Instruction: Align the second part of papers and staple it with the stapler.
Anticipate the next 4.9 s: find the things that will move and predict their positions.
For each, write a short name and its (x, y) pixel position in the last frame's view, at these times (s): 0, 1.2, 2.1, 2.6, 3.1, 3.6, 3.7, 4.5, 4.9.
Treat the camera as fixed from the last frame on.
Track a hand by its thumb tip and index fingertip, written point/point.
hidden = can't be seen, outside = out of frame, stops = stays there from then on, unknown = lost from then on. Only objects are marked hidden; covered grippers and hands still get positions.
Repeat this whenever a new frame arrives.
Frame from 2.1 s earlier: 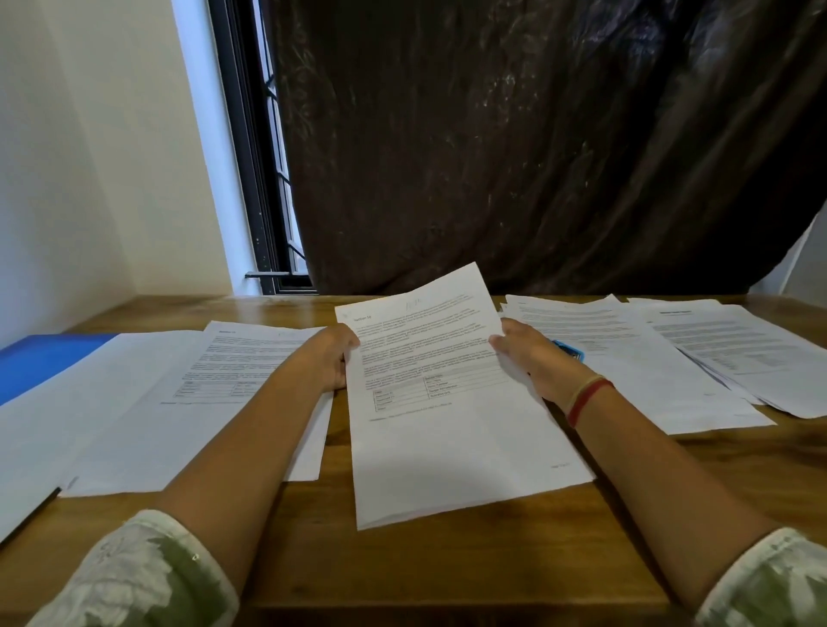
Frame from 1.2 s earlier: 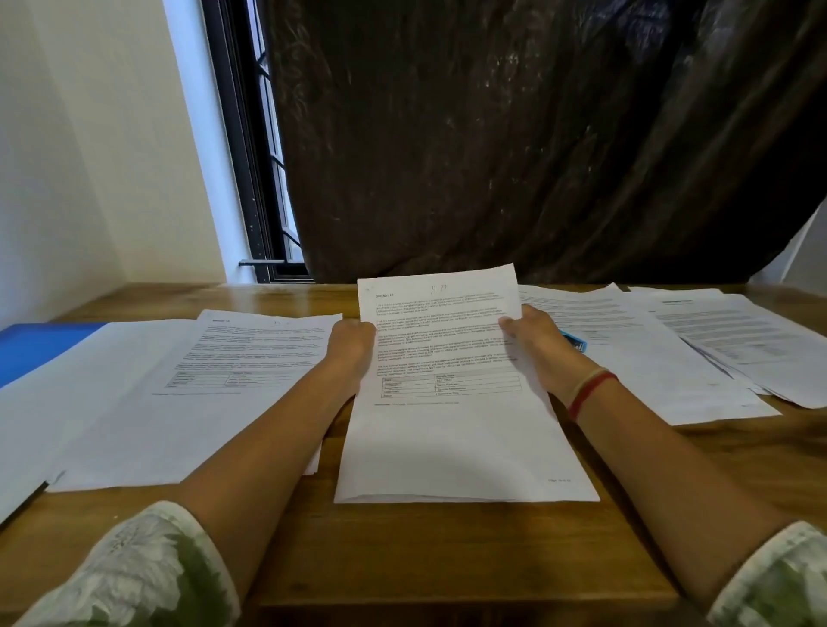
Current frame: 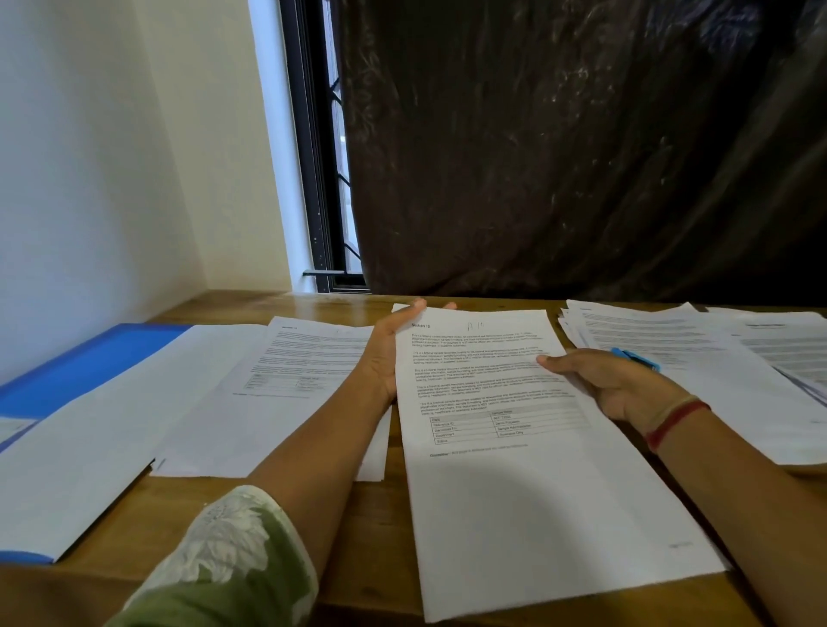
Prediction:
aligned set of printed papers: (514, 429) (516, 428) (509, 412) (511, 427) (520, 436) (509, 432) (508, 432) (513, 433) (518, 442)
small blue stapler: (634, 361) (634, 361) (621, 357) (614, 355) (597, 308) (508, 285) (515, 287) (499, 300) (492, 300)
left hand: (434, 306)/(456, 313) (429, 331)/(430, 323) (433, 345)/(436, 350) (447, 331)/(450, 344) (454, 341)/(459, 350) (470, 336)/(459, 336) (473, 339)/(461, 335) (473, 340)/(466, 337) (479, 340)/(472, 343)
right hand: (531, 366)/(539, 363) (536, 360)/(538, 362) (597, 299)/(589, 320) (605, 354)/(625, 343) (583, 301)/(589, 300) (494, 282)/(514, 279) (503, 282)/(524, 279) (500, 295)/(489, 287) (484, 304)/(480, 322)

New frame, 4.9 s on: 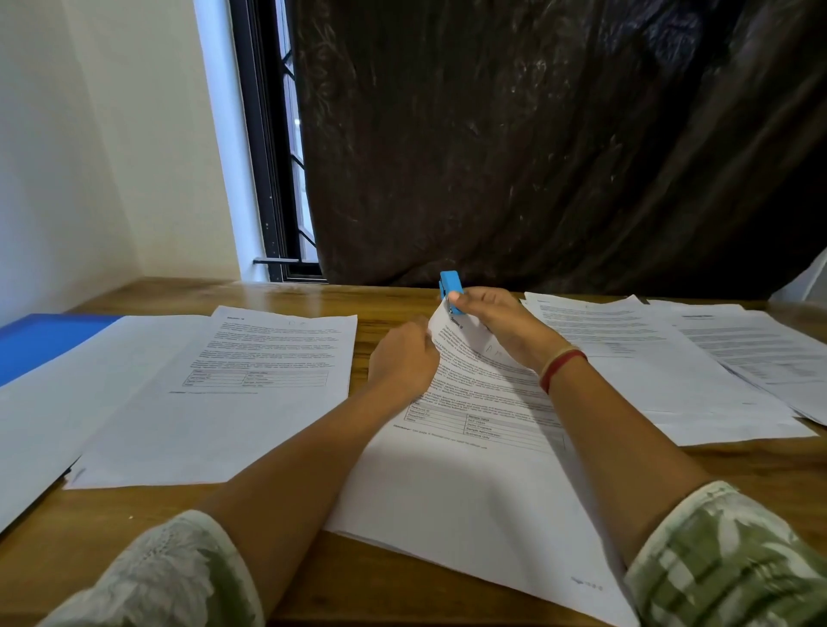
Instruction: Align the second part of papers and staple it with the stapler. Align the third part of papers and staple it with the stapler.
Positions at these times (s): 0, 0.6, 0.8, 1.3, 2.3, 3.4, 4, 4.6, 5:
aligned set of printed papers: (476, 430) (471, 433) (471, 434) (465, 439) (466, 445) (421, 354) (315, 370) (250, 389) (245, 389)
small blue stapler: (451, 290) (449, 291) (449, 292) (429, 299) (481, 271) hidden (564, 354) stops
left hand: (438, 330)/(430, 333) (433, 329)/(430, 335) (433, 329)/(432, 335) (450, 309)/(444, 319) (411, 323)/(413, 328) (302, 303)/(316, 298) (226, 329)/(227, 319) (355, 328)/(320, 308) (355, 345)/(319, 332)
right hand: (443, 294)/(439, 312) (439, 292)/(436, 308) (438, 296)/(436, 311) (420, 309)/(416, 317) (477, 261)/(471, 272) (487, 359)/(477, 336) (386, 389)/(397, 358) (358, 401)/(347, 379) (356, 405)/(345, 386)

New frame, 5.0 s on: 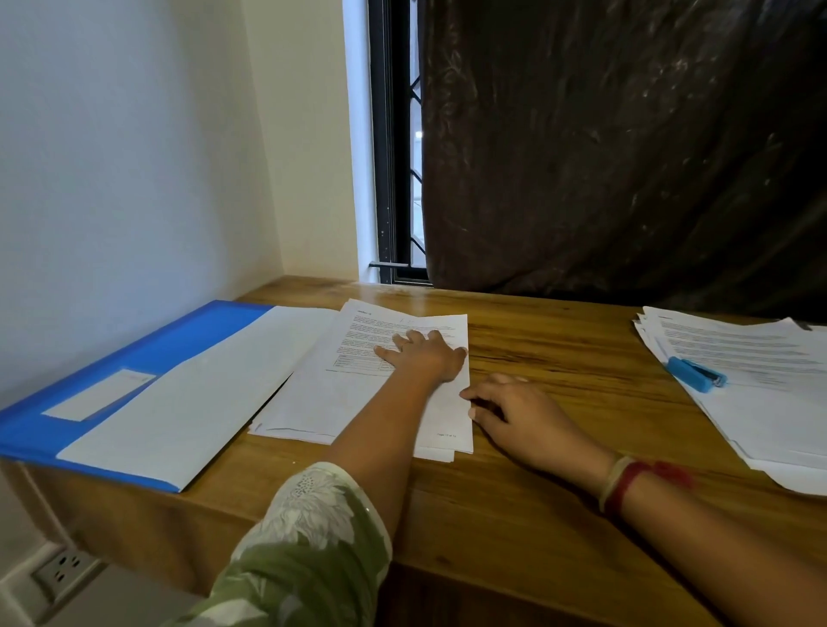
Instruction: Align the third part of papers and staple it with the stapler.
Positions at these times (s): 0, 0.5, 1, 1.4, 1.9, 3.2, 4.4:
small blue stapler: (694, 375) (673, 363) (657, 354) (576, 361) (554, 357) stops
loose stack of printed papers: (762, 390) (762, 390) (762, 390) (762, 390) outside outside (589, 284)
left hand: (462, 346)/(428, 331) (570, 360)/(547, 329) (587, 387)/(576, 364) (576, 364)/(583, 354) (583, 380)/(560, 346) (700, 314)/(696, 338) (465, 300)/(471, 294)
right hand: (467, 400)/(456, 382) (649, 362)/(681, 335) (645, 360)/(664, 350) (569, 362)/(582, 361) (673, 348)/(687, 338) (733, 376)/(761, 373) (696, 347)/(687, 352)

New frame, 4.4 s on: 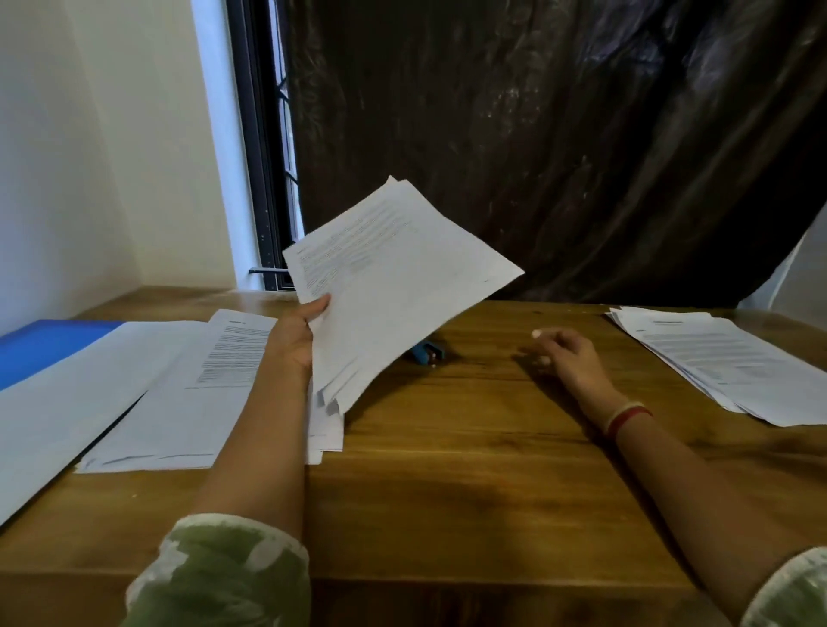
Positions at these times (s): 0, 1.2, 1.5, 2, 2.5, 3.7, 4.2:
small blue stapler: (425, 353) (582, 346) (588, 354) stops
loose stack of printed papers: (385, 284) (465, 384) (464, 376) (464, 381) (461, 391) (460, 391) (468, 386)
left hand: (336, 304)/(343, 297) (421, 353)/(423, 336) (417, 352)/(421, 328) (406, 350)/(402, 328) (411, 354)/(393, 313) (399, 345)/(399, 342) (400, 332)/(401, 335)
right hand: (531, 332)/(527, 336) (567, 338)/(590, 324) (498, 329)/(513, 322) (501, 344)/(509, 329) (524, 328)/(530, 331) (532, 314)/(522, 318) (535, 321)/(536, 314)

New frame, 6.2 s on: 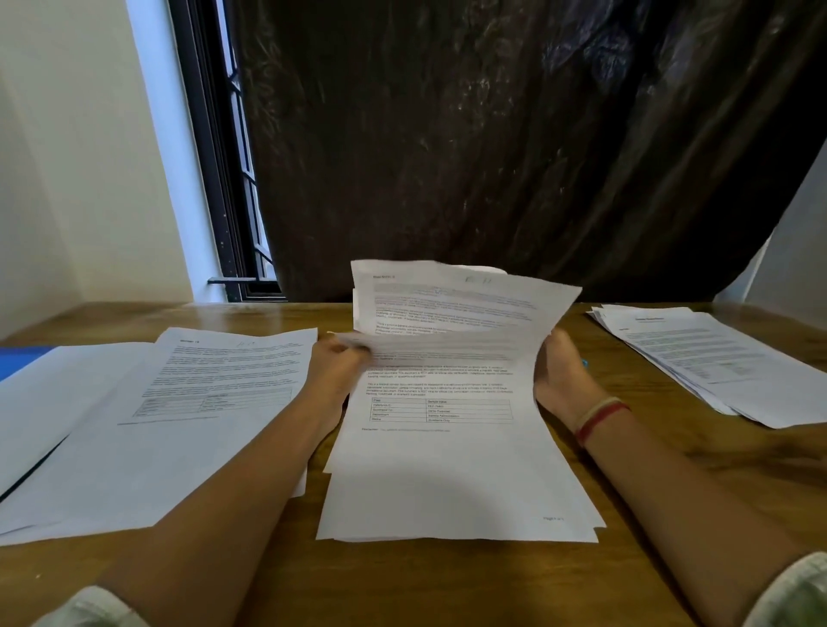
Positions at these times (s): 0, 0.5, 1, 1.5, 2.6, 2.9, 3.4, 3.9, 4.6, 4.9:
loose stack of printed papers: (455, 407) (443, 424) (443, 424) (439, 409) (463, 407) (471, 426) (474, 420) (447, 397) (451, 415) (449, 415)
left hand: (383, 348)/(383, 337) (382, 355)/(388, 335) (391, 369)/(396, 346) (375, 360)/(376, 343) (371, 335)/(374, 352) (383, 343)/(371, 328) (370, 329)/(386, 323) (374, 334)/(382, 340) (380, 344)/(383, 346) (383, 348)/(383, 342)

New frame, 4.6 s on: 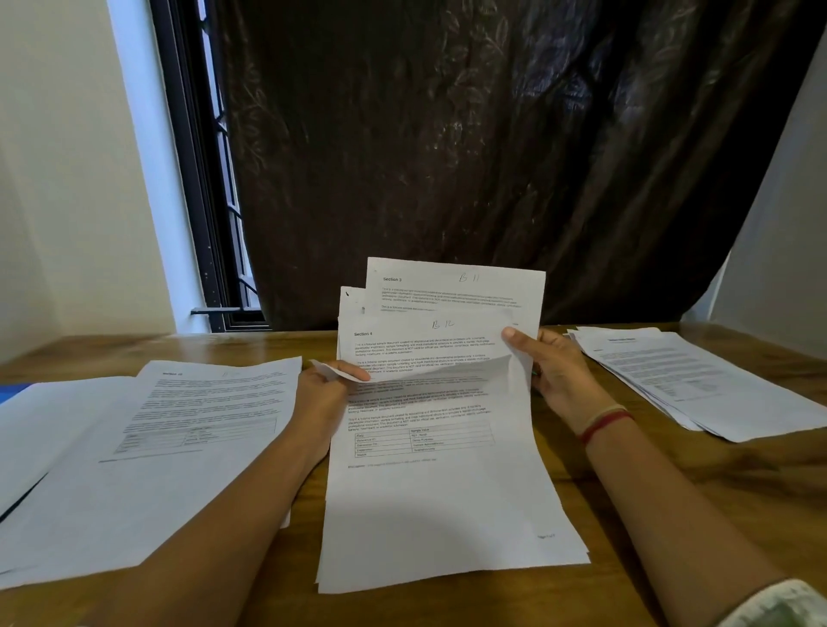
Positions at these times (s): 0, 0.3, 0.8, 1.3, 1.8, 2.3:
single printed sheet: hidden (515, 349) (518, 355) (525, 338) (561, 152) (501, 266)
left hand: (363, 372)/(366, 374) (366, 375)/(366, 370) (360, 368)/(360, 368) (365, 369)/(362, 374) (358, 372)/(351, 383) (362, 369)/(361, 377)
right hand: (503, 329)/(502, 330) (518, 324)/(513, 329) (504, 372)/(499, 360) (591, 302)/(590, 301) (656, 153)/(651, 142) (569, 242)/(562, 238)

